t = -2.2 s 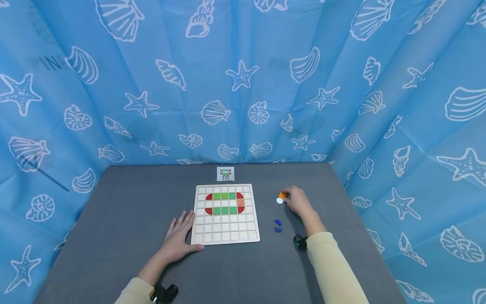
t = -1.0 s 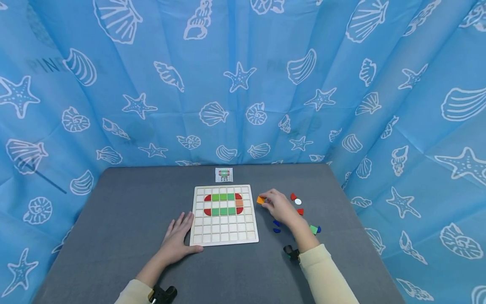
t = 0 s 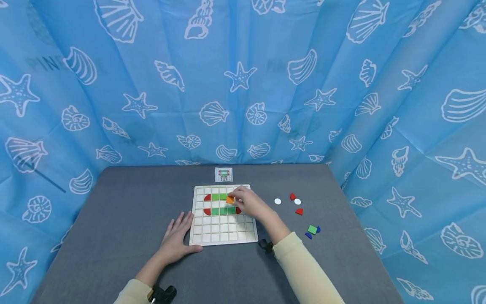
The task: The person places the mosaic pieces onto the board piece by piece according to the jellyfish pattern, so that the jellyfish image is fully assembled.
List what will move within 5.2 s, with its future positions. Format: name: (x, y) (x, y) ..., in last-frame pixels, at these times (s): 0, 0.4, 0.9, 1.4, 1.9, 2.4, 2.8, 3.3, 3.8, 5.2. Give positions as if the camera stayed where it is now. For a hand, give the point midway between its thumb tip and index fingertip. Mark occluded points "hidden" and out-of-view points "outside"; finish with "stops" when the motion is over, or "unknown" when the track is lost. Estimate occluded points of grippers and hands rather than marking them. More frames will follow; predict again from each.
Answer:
orange square tile: (230, 199) (216, 200) (207, 205) stops
right hand: (234, 201) (220, 201) (212, 205) (212, 206) (215, 202) (231, 199) (248, 199) (274, 200) (279, 204) (274, 204)

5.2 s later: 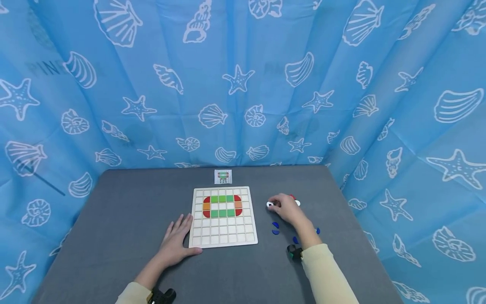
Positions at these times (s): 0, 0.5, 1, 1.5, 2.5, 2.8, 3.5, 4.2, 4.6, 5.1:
white round eye piece: (270, 204) (254, 200) (238, 201) (231, 206) stops
white round eye piece: (298, 203) (298, 203) (298, 203) (298, 203) (298, 203) (298, 203) (297, 203) (296, 203) (294, 203) (287, 207)
right hand: (273, 205) (258, 201) (241, 202) (234, 206) (243, 200) (255, 199) (279, 200) (300, 203) (299, 203) (290, 207)

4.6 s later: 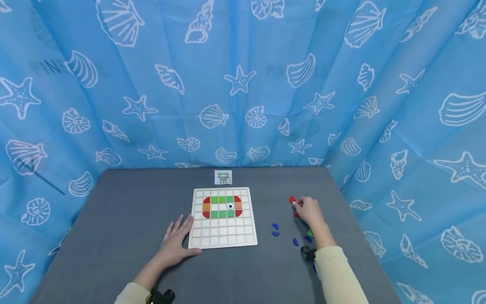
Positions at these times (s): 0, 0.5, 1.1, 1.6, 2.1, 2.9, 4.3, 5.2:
white round eye piece: (295, 204) (288, 209) (285, 211) (276, 203) (257, 201) (233, 202) (215, 207) (214, 207)
right hand: (299, 205) (291, 208) (289, 212) (279, 205) (261, 202) (236, 203) (218, 208) (239, 201)

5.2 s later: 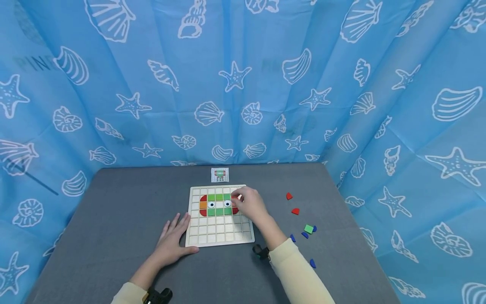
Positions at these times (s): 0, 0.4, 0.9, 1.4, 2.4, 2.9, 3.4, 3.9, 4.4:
green square tile: (308, 229) (308, 229) (308, 229) (308, 229) (307, 227) (298, 217) (277, 209) (256, 209) (239, 210)
right hand: (236, 198) (254, 197) (282, 205) (307, 219) (312, 229) (303, 217) (281, 211) (260, 210) (243, 211)

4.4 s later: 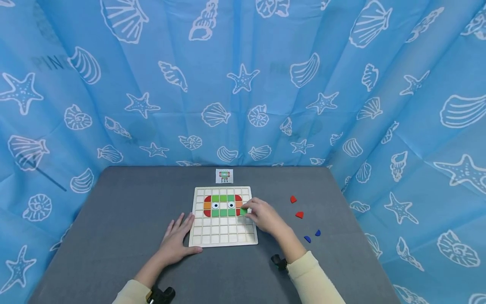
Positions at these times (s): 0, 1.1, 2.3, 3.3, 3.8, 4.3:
green square tile: (244, 212) (224, 220) stops
right hand: (248, 213) (226, 222) (261, 212) (303, 217) stops

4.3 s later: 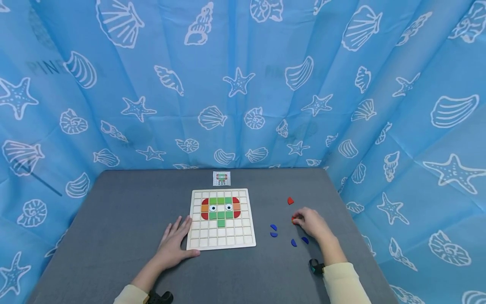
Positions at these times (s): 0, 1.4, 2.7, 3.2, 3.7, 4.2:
red quarter-circle tile: (295, 219) (285, 211) (231, 221) stops
right hand: (298, 221) (288, 214) (233, 223) (231, 224) (231, 225) (246, 218)

